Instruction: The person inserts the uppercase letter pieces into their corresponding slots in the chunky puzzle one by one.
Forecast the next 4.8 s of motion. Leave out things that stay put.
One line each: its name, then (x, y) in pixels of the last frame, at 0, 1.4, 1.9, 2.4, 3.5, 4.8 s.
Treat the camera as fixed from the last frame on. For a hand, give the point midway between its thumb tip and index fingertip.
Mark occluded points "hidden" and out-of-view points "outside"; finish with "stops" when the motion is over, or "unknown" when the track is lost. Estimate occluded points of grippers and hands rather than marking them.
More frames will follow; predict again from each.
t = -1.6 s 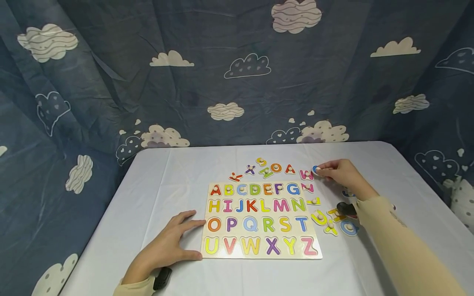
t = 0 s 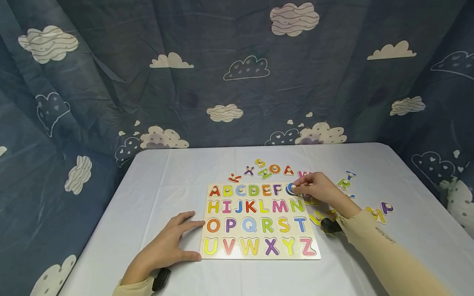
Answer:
right hand: (299, 187) (296, 188) (306, 182) (322, 178) (345, 206) (341, 213)

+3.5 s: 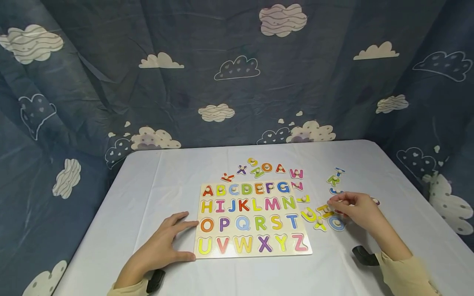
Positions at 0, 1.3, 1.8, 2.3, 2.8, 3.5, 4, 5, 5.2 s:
yellow letter H piece: (326, 210) (324, 207) (323, 206) (324, 205) (317, 201) (285, 195) (253, 197) (217, 204) (213, 205)
right hand: (334, 202) (331, 208) (330, 207) (331, 206) (324, 202) (291, 195) (261, 197) (225, 203) (221, 204)

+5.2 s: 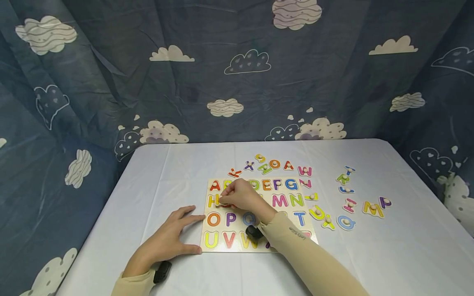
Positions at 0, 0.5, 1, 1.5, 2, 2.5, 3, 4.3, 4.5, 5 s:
right hand: (228, 200) (222, 200) (221, 201) (223, 201) (243, 195) (284, 190) (325, 196) (357, 205) stops

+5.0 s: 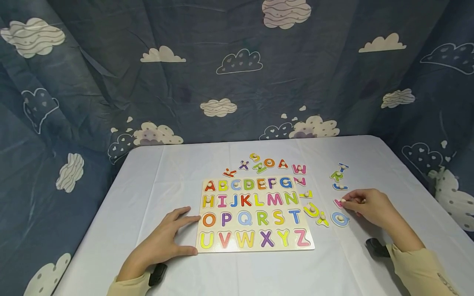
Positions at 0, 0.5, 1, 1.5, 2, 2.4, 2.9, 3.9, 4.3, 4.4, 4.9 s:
pink letter I piece: (341, 203) (340, 201) (339, 202) (339, 202) (336, 199) (316, 192) (285, 190) (229, 199) (223, 201) stops
right hand: (349, 202) (347, 202) (346, 204) (345, 202) (342, 200) (321, 192) (291, 189) (235, 199) (230, 200) stops

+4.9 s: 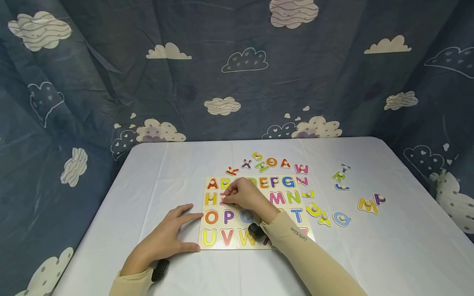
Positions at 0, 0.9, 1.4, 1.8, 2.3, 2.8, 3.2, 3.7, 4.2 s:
right hand: (231, 199) (242, 193) (260, 185) (282, 181) (311, 180) (332, 183) (346, 186) (350, 187) (349, 188)

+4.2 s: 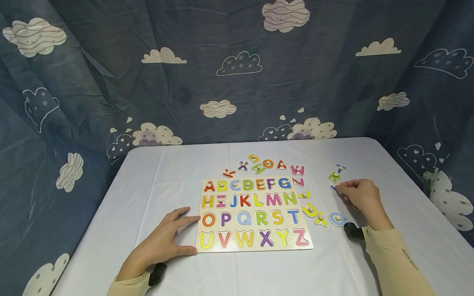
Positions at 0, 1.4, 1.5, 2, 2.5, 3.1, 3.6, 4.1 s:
blue letter J piece: (335, 187) (328, 181) (325, 181) (302, 180) (279, 184) (254, 191) (237, 199) (235, 201)
right hand: (345, 188) (333, 183) (330, 183) (307, 181) (285, 184) (261, 191) (246, 198) (242, 200)

